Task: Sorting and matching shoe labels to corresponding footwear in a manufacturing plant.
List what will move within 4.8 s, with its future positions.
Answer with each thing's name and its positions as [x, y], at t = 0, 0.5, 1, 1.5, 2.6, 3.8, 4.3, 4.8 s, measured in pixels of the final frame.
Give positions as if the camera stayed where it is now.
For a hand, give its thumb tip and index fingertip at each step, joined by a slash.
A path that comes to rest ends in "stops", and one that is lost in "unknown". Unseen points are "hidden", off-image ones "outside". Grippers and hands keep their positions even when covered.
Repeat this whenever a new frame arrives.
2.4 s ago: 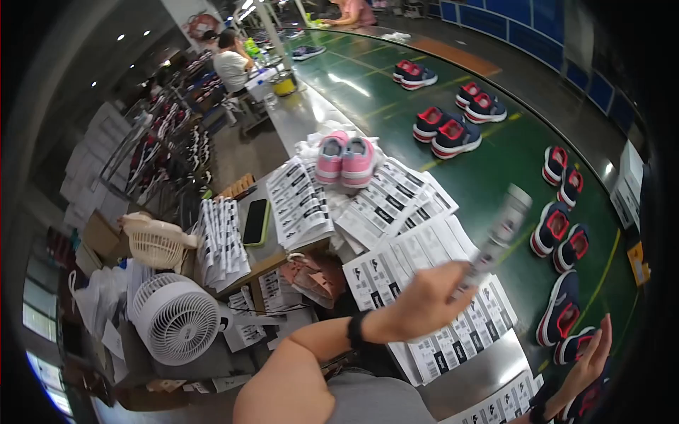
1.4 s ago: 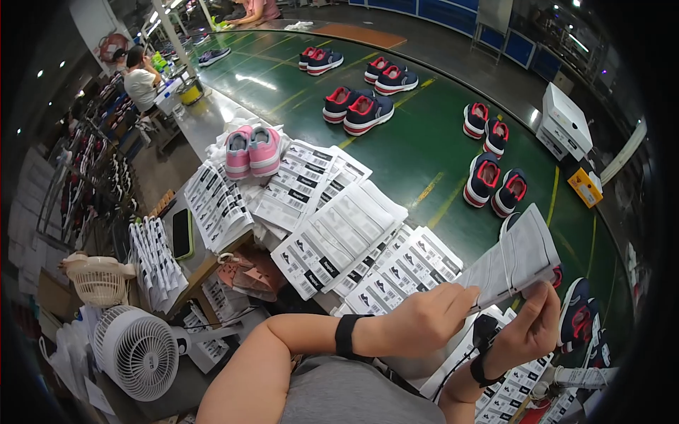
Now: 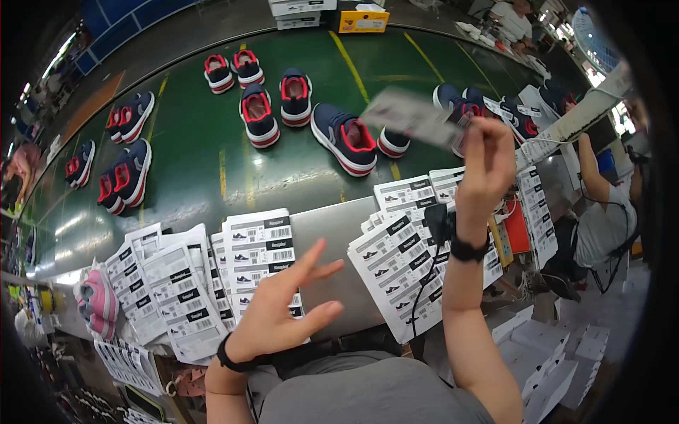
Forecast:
bundle of printed label sheets: [398, 273] [409, 271] [422, 233] [413, 243] [403, 283] [397, 262] [385, 303] [395, 288]
left hand: [331, 309]/[330, 251] [371, 262]/[361, 236] [382, 206]/[379, 188] [369, 216]/[378, 194] [356, 274]/[366, 264] [340, 283]/[351, 276] [339, 282]/[354, 278] [327, 299]/[353, 293]
right hand: [443, 140]/[455, 131] [424, 111]/[453, 87] [451, 308]/[464, 313] [424, 301]/[416, 313] [452, 319]/[439, 315] [441, 306]/[440, 306] [430, 340]/[437, 339] [412, 311]/[417, 294]

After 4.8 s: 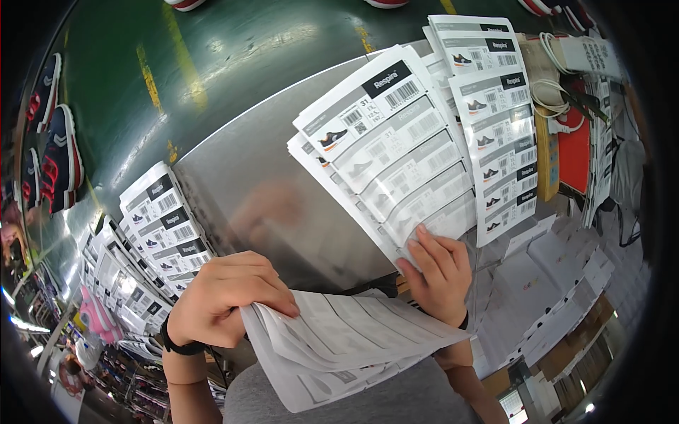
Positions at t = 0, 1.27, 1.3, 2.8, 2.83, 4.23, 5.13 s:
navy and red sneaker pair: outside outside outside outside outside outside [268, 174]
navy and red sneaker pair: outside outside outside outside outside hidden [80, 83]
bundle of printed label sheets: [345, 344] [365, 334] [362, 337] [396, 172] [401, 168] [365, 248] [365, 248]
mostly used label sheets: [387, 154] [512, 159] [515, 157] hidden hidden hidden hidden
left hand: [255, 313]/[288, 310] [285, 305]/[301, 298] [277, 296]/[302, 298] [317, 166]/[322, 140] [331, 140]/[334, 120] unknown
right hand: [407, 264]/[417, 244] [462, 274]/[479, 263] [467, 278]/[486, 269] [485, 221]/[487, 216] [486, 221]/[484, 213] outside [284, 316]/[281, 287]

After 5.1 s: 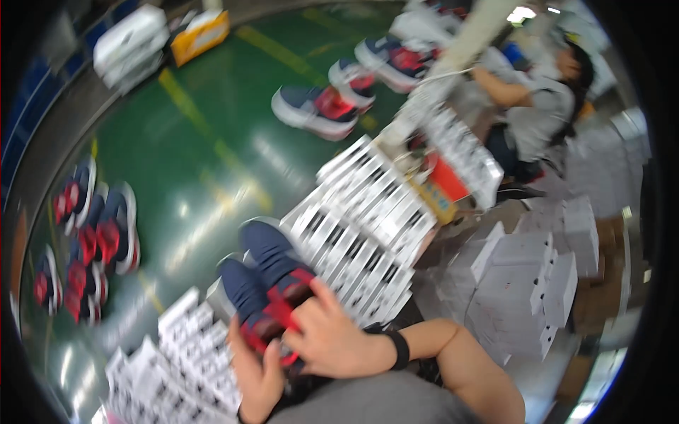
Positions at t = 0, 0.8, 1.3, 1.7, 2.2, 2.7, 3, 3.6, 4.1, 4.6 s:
navy and red sneaker pair: [267, 291] [260, 295] [258, 300] [272, 301] [256, 260] [240, 219] [206, 201] [211, 205] stops
shoe barcode label: hidden hidden hidden hidden hidden hidden [200, 423] [200, 423] outside [201, 401]
left hand: [276, 345]/[234, 314] [250, 296]/[237, 284] [224, 263]/[225, 266] [263, 341]/[258, 304] [155, 334]/[155, 303] [178, 269]/[180, 241] [197, 246]/[190, 224] [194, 420]/[195, 420] outside outside/[165, 418]
right hand: [303, 363]/[294, 336] [289, 270]/[279, 254] [251, 240]/[253, 240] [328, 295]/[288, 279] [373, 233]/[357, 204] [347, 160]/[325, 149] [250, 171]/[243, 150] [282, 338]/[248, 317] [173, 396]/[181, 380] [219, 392]/[216, 375]

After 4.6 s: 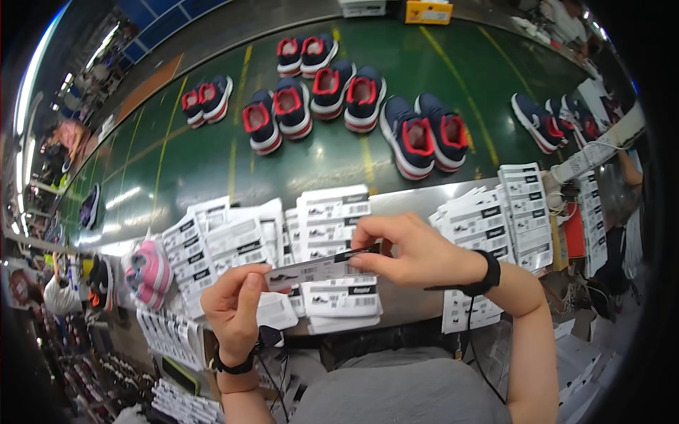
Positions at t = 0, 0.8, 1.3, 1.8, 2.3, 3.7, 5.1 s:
navy and red sneaker pair: [349, 94] [349, 94] [349, 94] [368, 81] [435, 244] [424, 242] [432, 160]
navy and red sneaker pair: [277, 114] [236, 105] [234, 116] stops
navy and red sneaker pair: [307, 54] [307, 54] [319, 55] [292, 103] [338, 97] stops
shoe barcode label: [321, 267] [471, 113] stops
left hand: [243, 274]/[253, 264] [251, 111]/[233, 109] [328, 72]/[317, 61] [292, 108]/[278, 96] [420, 289]/[397, 236] [426, 261]/[423, 247] [377, 150]/[379, 133]
right hand: [355, 266]/[359, 253] [487, 121]/[497, 91] [394, 121]/[361, 88] [340, 65]/[348, 72] [434, 309]/[443, 295] [451, 257]/[449, 250] [484, 195]/[470, 165]

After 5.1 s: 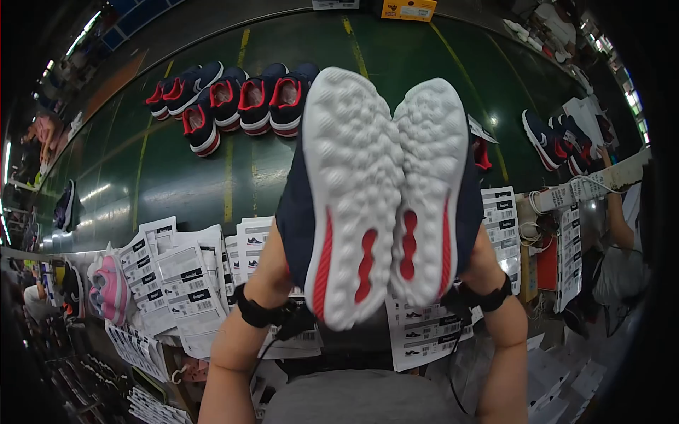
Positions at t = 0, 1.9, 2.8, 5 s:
navy and red sneaker pair: [380, 196] [443, 126] stops
left hand: [311, 184]/[318, 160] [180, 302]/[180, 302] [166, 350]/[165, 349] outside

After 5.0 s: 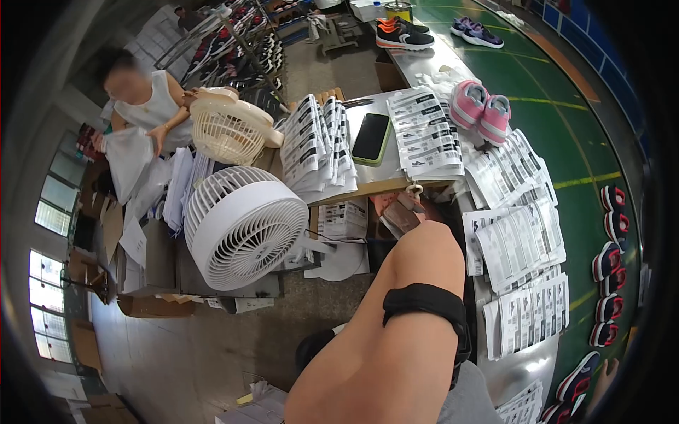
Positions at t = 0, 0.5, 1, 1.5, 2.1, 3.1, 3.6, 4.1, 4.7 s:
navy and red sneaker pair: [606, 321] [606, 321] [606, 321] [606, 321] [606, 321] [606, 321] [606, 321] [606, 321] [596, 341]
left hand: outside outside outside [385, 413]/outside [434, 374]/[405, 406] [601, 262]/[620, 250] unknown

